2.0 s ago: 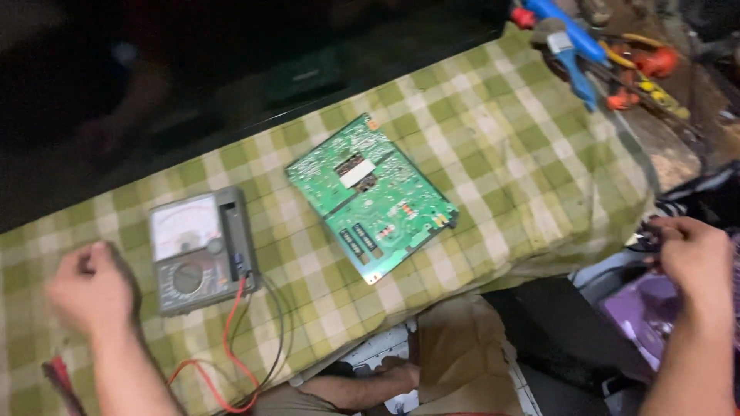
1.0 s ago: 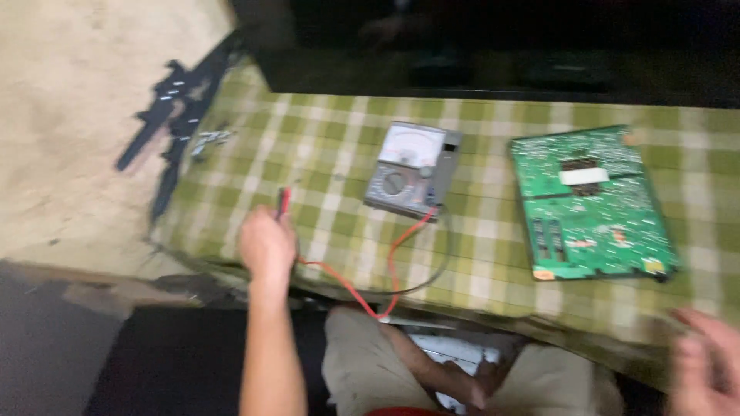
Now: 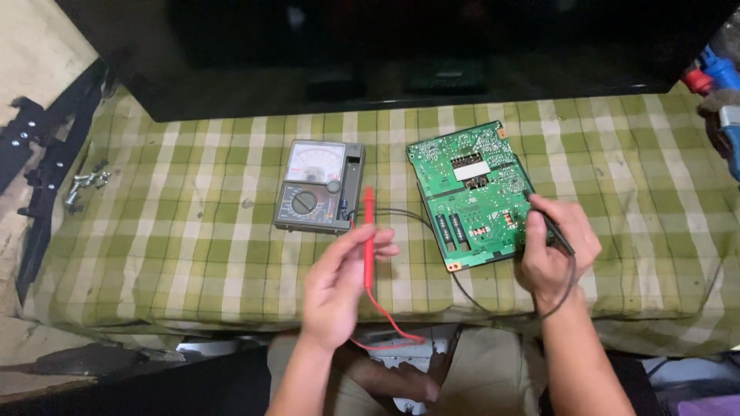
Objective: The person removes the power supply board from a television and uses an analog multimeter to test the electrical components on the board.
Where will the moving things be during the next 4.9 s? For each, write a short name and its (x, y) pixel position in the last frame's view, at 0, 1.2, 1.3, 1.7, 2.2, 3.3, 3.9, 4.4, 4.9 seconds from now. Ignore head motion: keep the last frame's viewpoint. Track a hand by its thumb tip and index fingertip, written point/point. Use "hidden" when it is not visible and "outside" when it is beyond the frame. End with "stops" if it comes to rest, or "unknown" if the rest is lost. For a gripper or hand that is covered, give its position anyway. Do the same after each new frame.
red multimeter probe: (369, 239) (423, 229) (424, 229) (424, 229) (400, 226) (556, 203) (515, 275) (368, 96) (387, 123)
black multimeter probe: (550, 225) (485, 232) (485, 232) (483, 231) (472, 227) (569, 219) (546, 272) (568, 102) (519, 137)
left hand: (370, 263)/(378, 231) (432, 228)/(439, 220) (433, 229)/(441, 221) (433, 230)/(440, 223) (413, 229)/(420, 215) (297, 187)/(286, 209) (329, 197)/(313, 193) (378, 91)/(389, 79) (404, 110)/(410, 99)
right hand: (535, 214)/(534, 203) (476, 228)/(471, 225) (476, 228)/(470, 225) (476, 229)/(470, 226) (467, 239)/(457, 221) (565, 227)/(561, 212) (538, 279)/(531, 265) (556, 110)/(546, 105) (496, 148)/(498, 129)

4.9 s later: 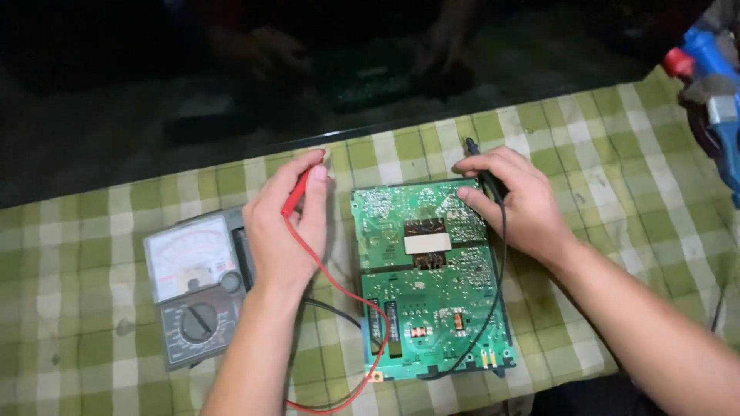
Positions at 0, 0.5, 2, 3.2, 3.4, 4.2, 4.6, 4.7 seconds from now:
red multimeter probe: (302, 186) (314, 190) (320, 192) stops
black multimeter probe: (483, 171) (515, 169) (495, 171) (489, 184) stops
left hand: (322, 171)/(327, 154) (331, 181)/(340, 159) (333, 183)/(338, 164) (342, 186)/(337, 167) stops
right hand: (456, 188)/(456, 164) (490, 186)/(488, 166) (480, 189)/(472, 176) (480, 282)/(467, 164) (478, 282)/(468, 163) stops

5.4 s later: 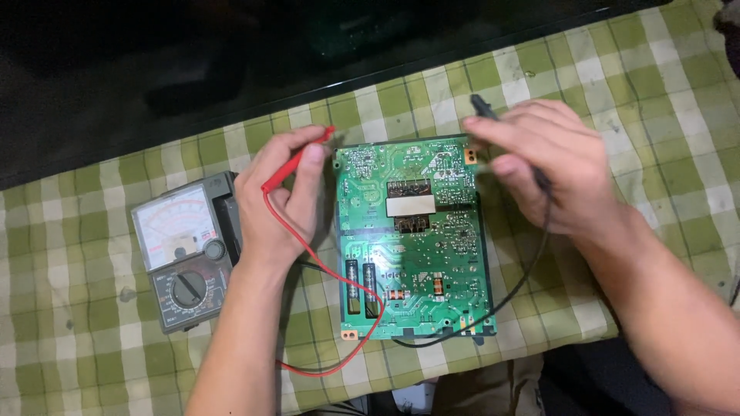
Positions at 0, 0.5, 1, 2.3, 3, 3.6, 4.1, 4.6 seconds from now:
red multimeter probe: (295, 162) (301, 163) (318, 180) (330, 182) (327, 178) (308, 166) (309, 163) (309, 159)
black multimeter probe: (509, 139) (505, 149) (472, 144) (503, 154) (509, 150) (495, 141) (488, 148) (449, 128)
left hand: (318, 150)/(326, 132) (331, 156)/(338, 147) (340, 182)/(346, 190) (357, 181)/(362, 185) (353, 176)/(359, 178) (336, 158)/(339, 153) (333, 157)/(336, 151) (334, 155)/(333, 153)
right hand: (490, 172)/(469, 122) (482, 146)/(477, 132) (462, 158)/(449, 137) (486, 139)/(477, 152) (489, 135)/(483, 154) (479, 134)/(472, 136) (469, 142)/(465, 144) (435, 133)/(429, 123)

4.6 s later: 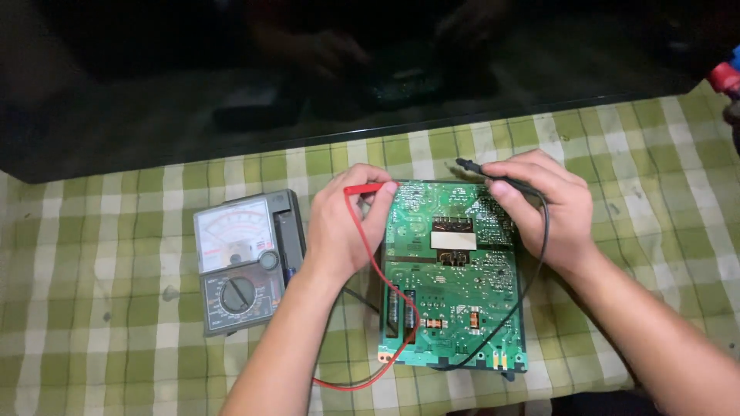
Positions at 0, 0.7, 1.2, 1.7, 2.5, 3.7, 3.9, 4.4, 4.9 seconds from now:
green power supply circuit board: (452, 273) (452, 273) (452, 273) (452, 273) (483, 231) (461, 220) stops
red multimeter probe: (370, 188) (366, 187) (366, 187) (352, 186) (330, 174) (389, 228) (404, 239) (395, 231) (395, 321)
black multimeter probe: (501, 178) (455, 185) (459, 188) (487, 155) (591, 186) (536, 274) (520, 282) (496, 291) (501, 321)
left hand: (393, 188)/(392, 186) (385, 181)/(388, 187) (388, 181)/(391, 189) (372, 186)/(378, 184) (354, 163)/(356, 158) (422, 233)/(424, 229) (432, 245)/(435, 244) (424, 238)/(428, 237) (416, 309)/(418, 298)
right hand: (487, 180)/(483, 171) (458, 194)/(444, 176) (452, 197)/(448, 183) (477, 162)/(460, 154) (559, 201)/(569, 178) (512, 282)/(525, 258) (509, 286)/(508, 265) (486, 294)/(480, 281) (486, 327)/(481, 308)

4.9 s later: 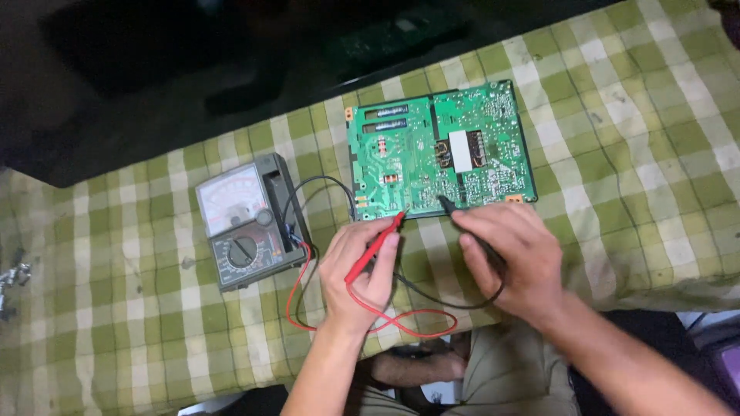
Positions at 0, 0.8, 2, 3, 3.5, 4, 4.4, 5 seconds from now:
red multimeter probe: (375, 247) (386, 243) (421, 224) (442, 228) stops
black multimeter probe: (472, 231) (452, 236) (507, 233) stops
left hand: (393, 233)/(393, 223) (407, 231)/(408, 224) (441, 210)/(442, 203) (459, 218)/(460, 209) stops
right hand: (458, 239)/(452, 223) (443, 232)/(433, 226) (503, 236)/(500, 223) (497, 226)/(492, 215) (496, 225)/(491, 218) (497, 226)/(491, 217) (497, 226)/(490, 217) (500, 226)/(496, 214)

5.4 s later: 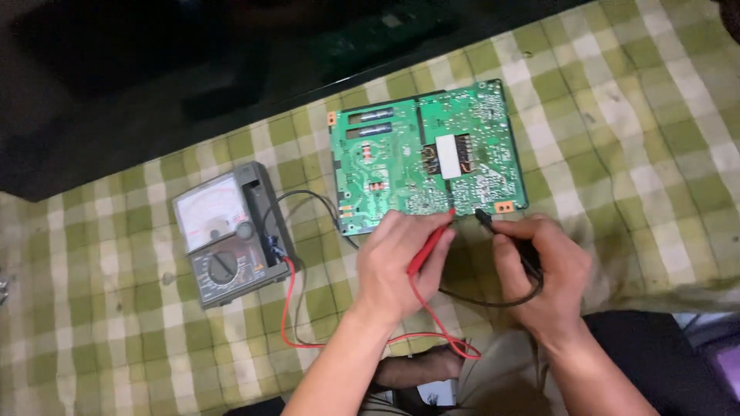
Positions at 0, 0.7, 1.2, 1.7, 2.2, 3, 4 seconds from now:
black multimeter probe: (509, 243) (507, 243) (506, 243) (517, 250) (502, 247) (493, 232) (494, 234)
right hand: (501, 232)/(494, 224) (495, 235)/(488, 228) (498, 235)/(490, 228) (510, 239)/(500, 237) (490, 240)/(480, 235) (480, 231)/(473, 221) (487, 232)/(480, 220)

